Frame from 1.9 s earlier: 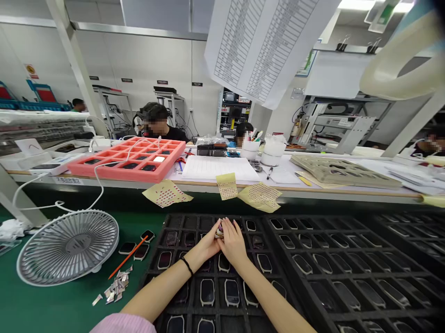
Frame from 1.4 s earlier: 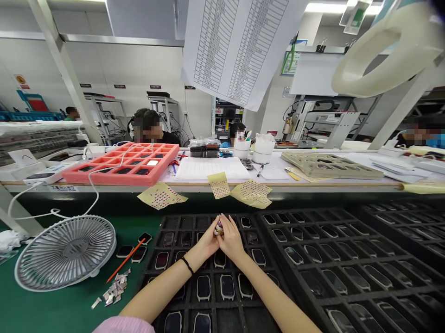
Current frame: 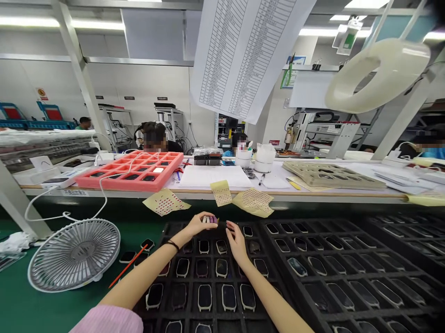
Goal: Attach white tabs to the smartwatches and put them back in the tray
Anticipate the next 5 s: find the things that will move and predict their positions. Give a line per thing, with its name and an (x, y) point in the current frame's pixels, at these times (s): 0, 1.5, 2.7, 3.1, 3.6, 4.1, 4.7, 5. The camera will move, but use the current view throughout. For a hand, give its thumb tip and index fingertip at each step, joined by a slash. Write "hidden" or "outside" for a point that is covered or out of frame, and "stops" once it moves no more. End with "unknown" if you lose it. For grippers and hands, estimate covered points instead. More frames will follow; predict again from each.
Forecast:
stack of purple and cream smartwatches: (208, 220) (163, 268) (161, 272) (158, 274) (161, 269) (163, 278) (165, 286) (167, 284)
left hand: (216, 226)/(214, 218) (161, 267)/(170, 255) (166, 264)/(167, 261) (165, 265)/(164, 263) (165, 282)/(167, 251) (166, 318)/(178, 272) (122, 297)/(127, 296) (124, 291)/(126, 300)
right hand: (227, 229)/(225, 222) (172, 268)/(177, 262) (170, 282)/(160, 262) (168, 286)/(155, 266) (175, 262)/(173, 247) (157, 300)/(161, 280) (168, 272)/(154, 279) (171, 270)/(156, 276)

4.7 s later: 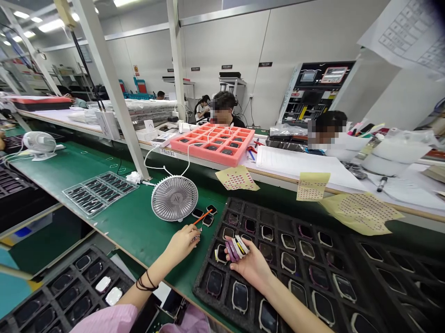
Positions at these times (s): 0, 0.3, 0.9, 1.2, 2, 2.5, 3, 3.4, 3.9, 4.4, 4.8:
stack of purple and cream smartwatches: (236, 248) (237, 247) (239, 248) (238, 251) (232, 258) (234, 252) (236, 251) (252, 243) (273, 261) (273, 268) (272, 269)
small white tab: hidden hidden hidden hidden hidden hidden hidden (244, 231) (254, 235) (255, 244) (261, 252)
left hand: (199, 238)/(202, 239) (201, 235)/(200, 241) (223, 258)/(236, 258) (225, 258)/(233, 263) (228, 264)/(220, 254) (203, 227)/(201, 228) (204, 229)/(201, 232) (244, 233)/(246, 230) (256, 242)/(254, 243) (254, 248)/(256, 247) (261, 254)/(261, 257)
right hand: (239, 238)/(226, 238) (242, 238)/(228, 236) (242, 238)/(228, 238) (239, 240)/(226, 240) (234, 247)/(224, 254) (237, 242)/(224, 241) (239, 241)/(226, 238) (256, 237)/(249, 221) (285, 262)/(284, 241) (284, 268)/(289, 248) (280, 274)/(287, 253)

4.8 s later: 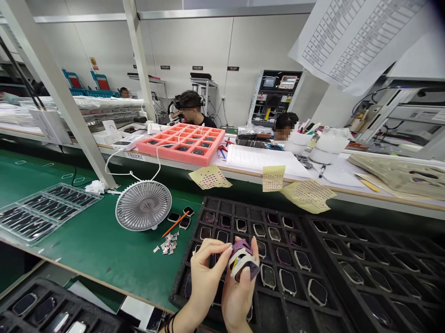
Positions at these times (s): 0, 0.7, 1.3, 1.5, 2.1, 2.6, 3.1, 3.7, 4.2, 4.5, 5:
stack of purple and cream smartwatches: (243, 261) (247, 266) (243, 256) (240, 254) (235, 255) (238, 262) (238, 263) (235, 262) (231, 255) stops
small white tab: hidden hidden hidden hidden (177, 232) (229, 249) (229, 251) hidden hidden hidden hidden
small white tab: hidden hidden hidden hidden hidden hidden hidden hidden hidden (176, 237) (225, 246)
left hand: (231, 249)/(232, 252) (228, 265)/(241, 255) (171, 241)/(173, 239) (167, 245)/(167, 244) (177, 237)/(180, 231) (225, 253)/(229, 252) (227, 255)/(231, 253) (218, 265)/(230, 259) (170, 242)/(174, 239) (171, 239)/(178, 236) (223, 251)/(227, 247)
right hand: (248, 264)/(256, 243) (253, 272)/(261, 249) (251, 250)/(249, 235) (247, 251)/(246, 236) (244, 251)/(241, 235) (243, 262)/(243, 244) (241, 267)/(244, 247) (236, 259)/(239, 243) (239, 250)/(236, 236) (237, 250)/(236, 236) (234, 256)/(237, 241)

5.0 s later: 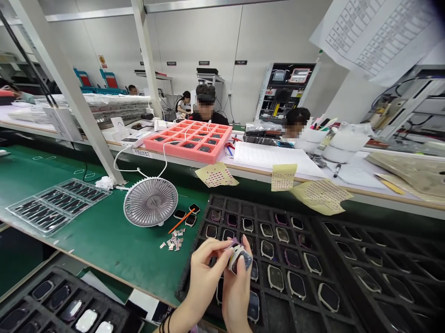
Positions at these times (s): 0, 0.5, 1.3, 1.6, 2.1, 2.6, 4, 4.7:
stack of purple and cream smartwatches: (239, 256) (244, 259) (262, 254) (259, 243) (254, 229) (260, 239) (264, 233) (261, 236)
small white tab: (232, 245) (239, 252) hidden hidden hidden hidden hidden hidden
left hand: (231, 251)/(234, 247) (238, 256)/(242, 254) (252, 265)/(259, 240) (256, 246)/(274, 226) (254, 238)/(262, 219) (264, 251)/(272, 232) (238, 213)/(243, 207) (240, 216)/(243, 211)
right hand: (242, 256)/(245, 240) (242, 263)/(254, 247) (261, 250)/(266, 232) (256, 235)/(260, 216) (258, 228)/(254, 215) (258, 239)/(255, 232) (259, 230)/(256, 225) (255, 233)/(253, 227)

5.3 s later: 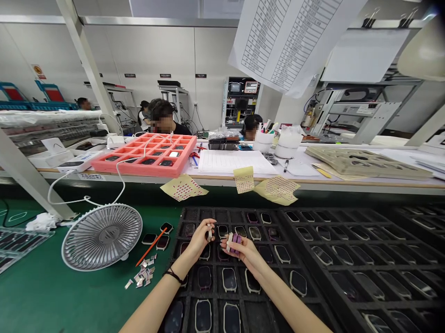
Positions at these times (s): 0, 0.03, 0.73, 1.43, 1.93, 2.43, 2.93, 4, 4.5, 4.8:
stack of purple and cream smartwatches: (234, 244) (234, 244) (233, 244) (234, 245) (233, 245) (230, 238) (216, 220) hidden hidden hidden
cream-cased smartwatch: (210, 233) (210, 233) (210, 233) (210, 234) (210, 234) (202, 218) (199, 214) hidden hidden (194, 213)
left hand: (212, 228)/(215, 223) (212, 227)/(215, 223) (212, 228)/(215, 223) (212, 228)/(214, 224) (213, 228)/(213, 226) (205, 212)/(205, 215) (203, 213)/(204, 211) (221, 219)/(225, 206) (217, 216)/(221, 212) (254, 220)/(255, 215)
right hand: (228, 242)/(226, 237) (228, 242)/(226, 237) (227, 243)/(226, 238) (227, 243)/(225, 238) (227, 244)/(225, 238) (224, 236)/(223, 232) (212, 212)/(209, 212) (228, 208)/(228, 204) (218, 229)/(214, 218) (207, 262)/(200, 249)

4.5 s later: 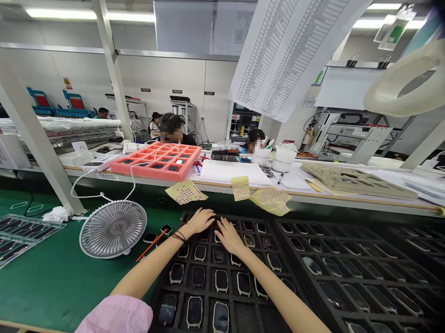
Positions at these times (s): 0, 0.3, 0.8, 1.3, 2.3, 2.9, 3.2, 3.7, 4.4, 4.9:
small stack of smartwatches: hidden hidden (251, 222) (264, 223) (260, 232) (233, 216) (231, 223) (229, 222) (236, 220) (252, 231)
left hand: (215, 220)/(219, 218) (250, 227)/(251, 223) (254, 227)/(253, 221) (261, 230)/(269, 222) (257, 239)/(264, 237) (236, 216)/(237, 211) (231, 221)/(232, 217) (228, 220)/(230, 217) (232, 211)/(238, 214) (255, 239)/(254, 229)
right hand: (215, 233)/(212, 222) (202, 261)/(197, 249) (204, 260)/(199, 248) unknown

